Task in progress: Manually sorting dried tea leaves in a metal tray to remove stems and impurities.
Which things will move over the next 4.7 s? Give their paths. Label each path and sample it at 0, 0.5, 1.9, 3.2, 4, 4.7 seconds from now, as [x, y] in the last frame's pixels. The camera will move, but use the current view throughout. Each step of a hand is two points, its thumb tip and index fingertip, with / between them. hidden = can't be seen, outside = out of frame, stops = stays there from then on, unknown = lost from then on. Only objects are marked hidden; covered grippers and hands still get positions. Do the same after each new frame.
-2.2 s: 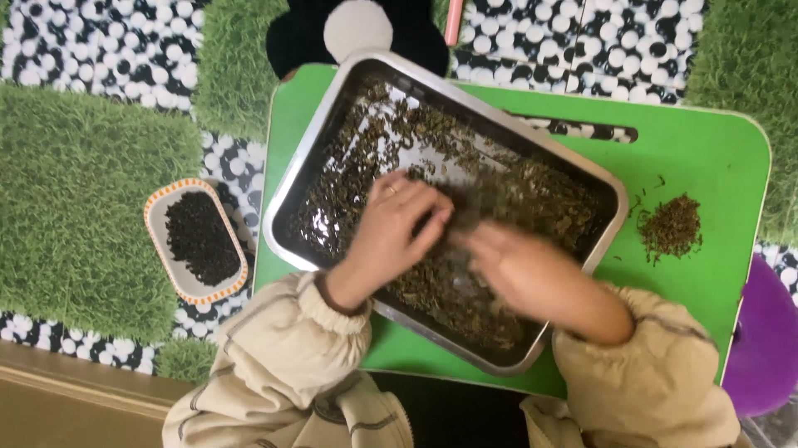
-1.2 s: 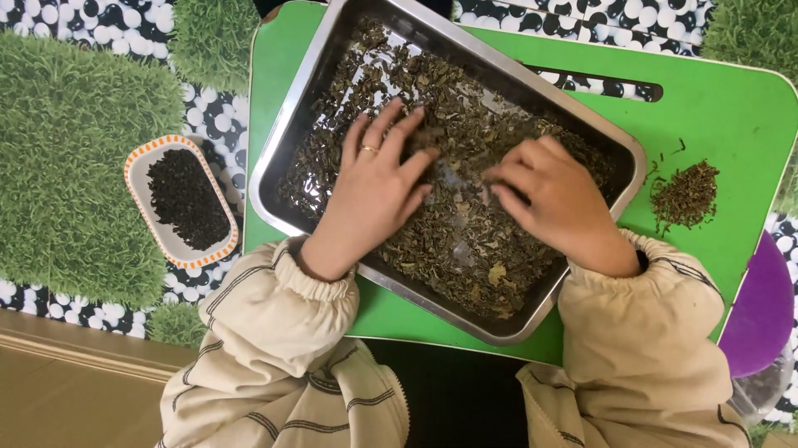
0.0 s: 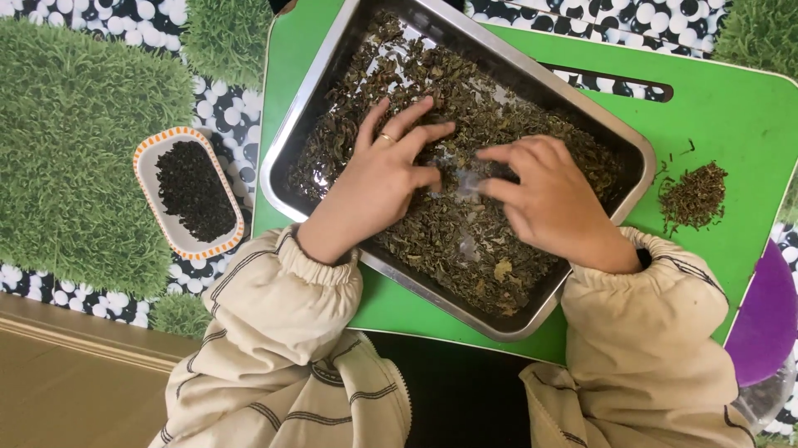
left hand: [432, 188]/[439, 192] [421, 187]/[431, 192] [438, 180]/[438, 167] [461, 181]/[461, 180] [475, 194]/[474, 192] [479, 195]/[477, 197]
right hand: [504, 198]/[476, 183] [501, 195]/[483, 183] [499, 187]/[475, 164] [502, 179]/[484, 170] [478, 200]/[481, 182] [482, 195]/[490, 187]

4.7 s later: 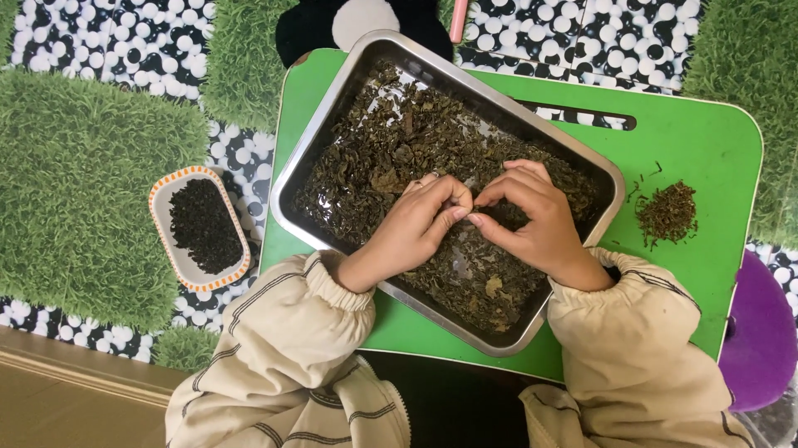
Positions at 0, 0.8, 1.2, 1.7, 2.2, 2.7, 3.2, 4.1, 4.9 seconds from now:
left hand: [466, 211]/[465, 213] [463, 204]/[463, 209] [464, 208]/[462, 210] [465, 209]/[462, 211] [463, 209]/[464, 211] [462, 206]/[464, 208] [462, 204]/[462, 210] [455, 199]/[456, 203] [462, 208]/[459, 212]
right hand: [469, 212]/[476, 204] [476, 209]/[472, 202] [471, 215]/[472, 206] [472, 210]/[475, 209] [480, 206]/[483, 205] [487, 199]/[488, 202] [487, 197]/[487, 202] [480, 196]/[476, 192] [475, 204]/[471, 199]

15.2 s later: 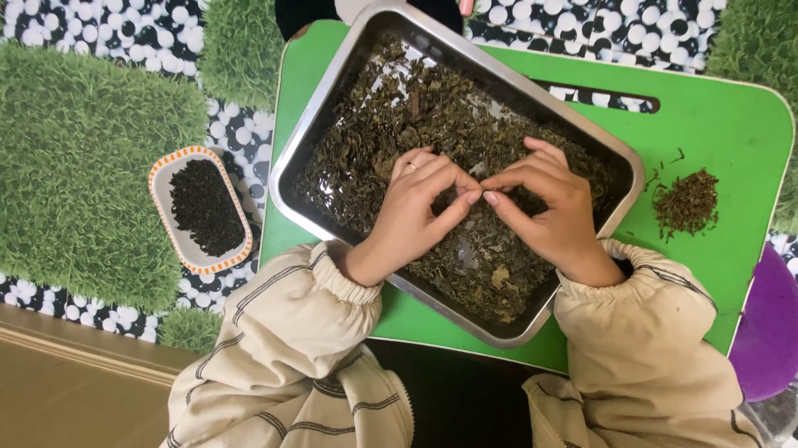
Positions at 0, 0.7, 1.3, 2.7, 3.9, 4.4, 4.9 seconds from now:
small dried tea leaf stem: [483, 190] [482, 192] [484, 196] [480, 201] [509, 184] [746, 180] [716, 191]
left hand: [477, 195]/[477, 193] [476, 195]/[477, 198] [477, 198]/[479, 202] [472, 202]/[471, 208] [473, 192]/[474, 192] [477, 187]/[480, 184] [479, 186]/[479, 188]
right hand: [483, 191]/[482, 187] [486, 191]/[484, 189] [484, 196]/[489, 195] [483, 201]/[486, 202] [523, 187]/[523, 185] [762, 181]/[764, 183] [722, 190]/[728, 191]

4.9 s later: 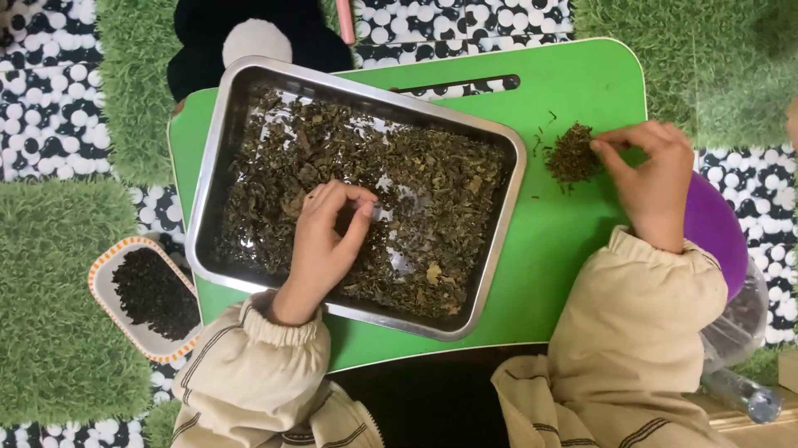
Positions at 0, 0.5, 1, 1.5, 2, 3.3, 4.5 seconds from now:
left hand: [369, 206]/[374, 206] [225, 162]/[234, 150] [291, 193]/[288, 177] [301, 205]/[292, 191] [327, 226]/[320, 216] [317, 216]/[319, 208] [347, 224]/[342, 218]
right hand: [593, 140]/[597, 140] [457, 157]/[454, 145] [384, 192]/[347, 194] [377, 204]/[371, 207] [368, 207]/[359, 203] [371, 207]/[362, 202] [355, 219]/[356, 211]

